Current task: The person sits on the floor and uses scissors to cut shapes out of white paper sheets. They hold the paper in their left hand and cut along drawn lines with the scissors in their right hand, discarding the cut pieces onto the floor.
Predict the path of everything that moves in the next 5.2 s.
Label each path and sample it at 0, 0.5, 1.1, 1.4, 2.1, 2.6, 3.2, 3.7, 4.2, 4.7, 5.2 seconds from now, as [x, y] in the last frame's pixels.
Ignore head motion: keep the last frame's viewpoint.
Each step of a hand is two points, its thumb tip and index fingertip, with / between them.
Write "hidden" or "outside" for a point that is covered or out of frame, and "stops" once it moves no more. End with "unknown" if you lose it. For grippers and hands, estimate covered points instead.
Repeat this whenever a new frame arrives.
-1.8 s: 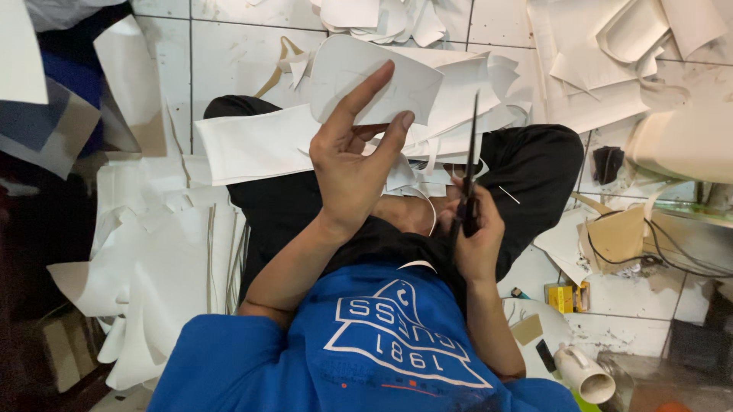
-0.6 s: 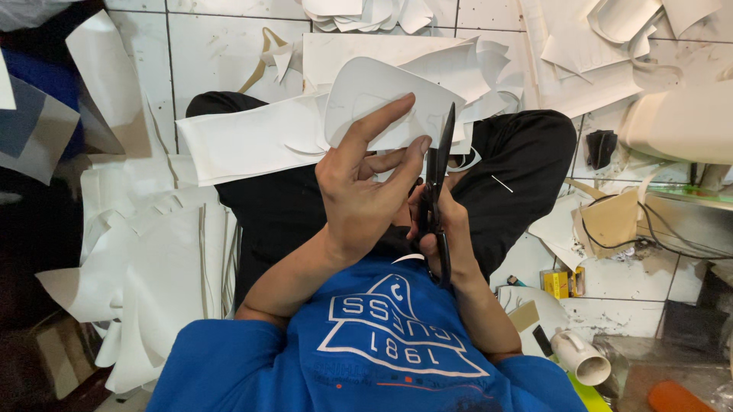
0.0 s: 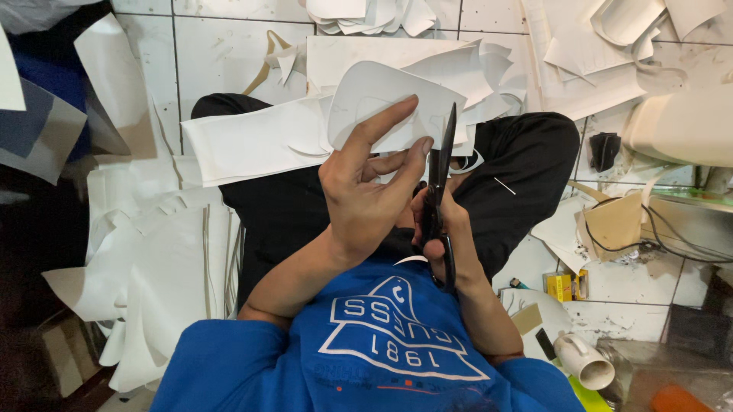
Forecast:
black scissors: [438, 189] [440, 189] [441, 194] [443, 193] [445, 194] [445, 193] [448, 194] [444, 190] [445, 197] [443, 198] [441, 204]
small rounded white paper piece: [392, 108] [393, 105] [395, 105] [399, 106] [401, 105] [402, 103] [411, 101] [429, 94] [445, 93] [456, 104] [462, 113]
left hand: [425, 149]/[408, 112] [427, 149]/[409, 108] [428, 153]/[409, 108] [431, 151]/[413, 109] [433, 153]/[416, 110] [436, 153]/[418, 106] [438, 157]/[427, 101] [439, 154]/[408, 105] [436, 158]/[406, 100] [438, 167]/[418, 106] [431, 166]/[429, 100]
right hand: [441, 259]/[417, 217] [445, 260]/[422, 230] [448, 268]/[415, 220] [448, 269]/[419, 223] [448, 265]/[427, 240] [451, 264]/[429, 244] [453, 264]/[431, 242] [444, 261]/[419, 232] [447, 269]/[422, 244] [445, 272]/[423, 242] [441, 274]/[425, 252]

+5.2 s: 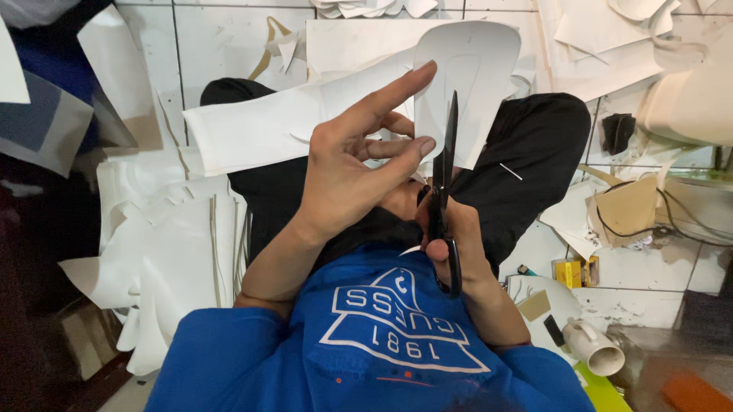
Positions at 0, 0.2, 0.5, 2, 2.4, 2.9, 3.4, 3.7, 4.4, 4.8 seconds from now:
black scissors: [442, 189] [440, 188] [439, 193] [447, 197] [444, 208] [449, 195] stops
small rounded white paper piece: [460, 92] [458, 92] [460, 105] [463, 129] [452, 135] [462, 150] [471, 151] [479, 142] [480, 150] [489, 142]
left hand: [429, 148]/[426, 79] [427, 151]/[423, 80] [432, 154]/[424, 84] [435, 171]/[434, 98] [420, 128]/[415, 114] [431, 142]/[426, 127] [433, 147]/[426, 132] [437, 150]/[426, 143] [434, 149]/[427, 146] [435, 153]/[431, 148]
right hand: [441, 259]/[427, 238] [436, 258]/[426, 239] [439, 262]/[420, 235] [444, 257]/[426, 239] [459, 261]/[420, 238] [465, 259]/[422, 232] [467, 263]/[425, 193] [467, 255]/[424, 227] [472, 260]/[419, 222] [474, 260]/[429, 230]

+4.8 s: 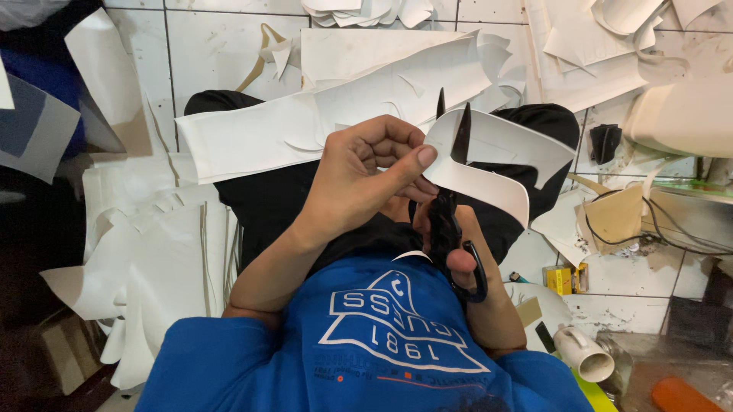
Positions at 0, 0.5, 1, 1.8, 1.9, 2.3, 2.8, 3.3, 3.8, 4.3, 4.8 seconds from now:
small rounded white paper piece: [487, 154] [484, 143] [486, 148] [487, 131] [488, 126] [486, 122] [457, 113] [460, 120] [467, 119] [475, 117] [470, 145]
left hand: [434, 164]/[429, 159] [437, 164]/[431, 165] [434, 155]/[428, 153] [436, 162]/[426, 167] [440, 168]/[428, 174] [427, 146]/[415, 137] [430, 164]/[439, 101] [438, 165]/[441, 100] [445, 169]/[442, 102] [444, 164]/[443, 96] [441, 175]/[439, 116]
right hand: [472, 272]/[425, 240] [463, 269]/[424, 251] [480, 274]/[417, 240] [471, 271]/[425, 249] [475, 271]/[427, 247] [483, 272]/[437, 252] [478, 268]/[430, 252] [475, 280]/[432, 257] [447, 272]/[429, 254] [435, 263]/[426, 244] [449, 258]/[419, 240]

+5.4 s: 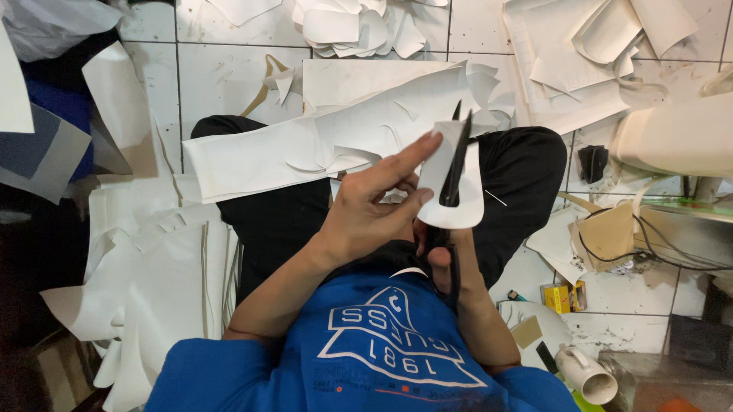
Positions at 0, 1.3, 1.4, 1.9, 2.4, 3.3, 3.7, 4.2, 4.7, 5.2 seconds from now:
black scissors: [447, 206] [435, 194] [432, 193] [448, 188] [452, 181] [502, 175] [505, 143] [459, 138] [505, 156] [500, 109]
small rounded white paper piece: [450, 177] [380, 160] [375, 153] [292, 70] [214, 28] [236, 43] stops
large white paper sheet with drawn outlines: [395, 110] [395, 110] [395, 110] [395, 110] [395, 110] [401, 109] [374, 138] [366, 178] [409, 153] [366, 123]
left hand: [429, 201]/[432, 148] [369, 177]/[398, 144] [365, 172]/[392, 140] [313, 100]/[297, 72] [235, 40]/[218, 20] [332, 89]/[335, 88] [317, 109]/[326, 111] [294, 149]/[304, 157] [384, 186]/[399, 152] [397, 159]/[366, 123]
right hand: [443, 266]/[421, 234] [441, 248]/[437, 248] [434, 238]/[438, 244] [442, 205]/[445, 227] [443, 203]/[444, 211] [485, 195]/[487, 199] [495, 169]/[474, 162] [431, 163]/[434, 157] [442, 170]/[466, 173] [482, 130]/[467, 107]

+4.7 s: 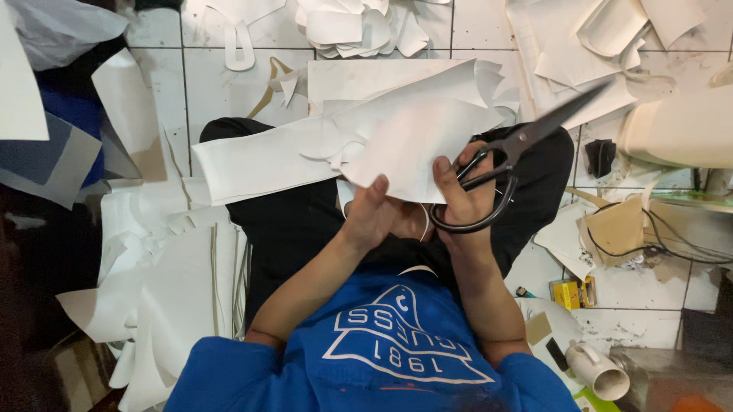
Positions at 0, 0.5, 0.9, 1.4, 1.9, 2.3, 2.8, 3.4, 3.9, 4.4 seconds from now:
black scissors: [510, 149] [504, 102] [434, 194] [437, 199] [442, 198] [445, 201] [446, 199] [443, 195] [449, 197] [452, 196]
large white paper sheet with drawn outlines: [412, 149] [369, 119] [333, 93] [356, 119] [364, 124] [374, 123] [376, 124] [370, 117] [381, 141] [381, 137]
left hand: [388, 182]/[403, 149] [401, 155]/[369, 119] [394, 132]/[373, 100] [438, 158]/[428, 134] [450, 157]/[444, 152] [440, 167]/[437, 176] [439, 164]/[439, 194] [442, 156]/[431, 126] [444, 170]/[443, 174] [434, 174]/[438, 155]
right hand: [446, 164]/[470, 167] [486, 123]/[470, 101] [424, 254]/[411, 208] [437, 275]/[410, 218] [438, 280]/[413, 218] [436, 273]/[419, 227] [431, 267]/[423, 240] [428, 264]/[420, 243] [431, 256]/[423, 236] [433, 259]/[425, 238]

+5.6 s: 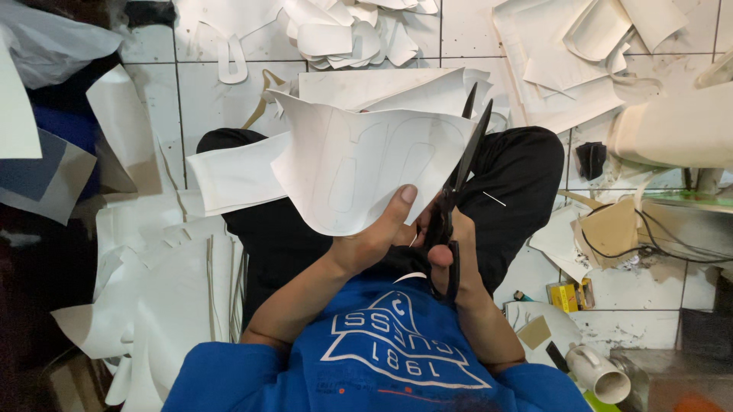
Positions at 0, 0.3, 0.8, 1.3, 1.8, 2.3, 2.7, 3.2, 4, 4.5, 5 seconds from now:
black scissors: [450, 195] [450, 195] [446, 207] [439, 200] [442, 205] [443, 209] [446, 211] [445, 208] [448, 214] [445, 214] [444, 219]
large white paper sheet with drawn outlines: [366, 160] [363, 152] [349, 131] [369, 125] [363, 125] [367, 115] [383, 126] [387, 105] [418, 109] [420, 120] [422, 122]
left hand: [417, 197]/[415, 221] [403, 179]/[397, 174] [377, 185]/[354, 129] [405, 176]/[381, 132] [396, 173]/[380, 133] [389, 174]/[374, 121] [391, 191]/[392, 137] [400, 157]/[289, 66] [415, 167]/[394, 55] [430, 185]/[414, 113] [426, 190]/[423, 99]
right hand: [430, 271]/[419, 236] [444, 280]/[424, 241] [440, 281]/[430, 262] [429, 277]/[414, 249] [432, 279]/[419, 255] [434, 281]/[427, 265] [443, 290]/[422, 258] [448, 283]/[427, 270] [458, 292]/[431, 270] [452, 288]/[417, 244] [449, 295]/[424, 267]

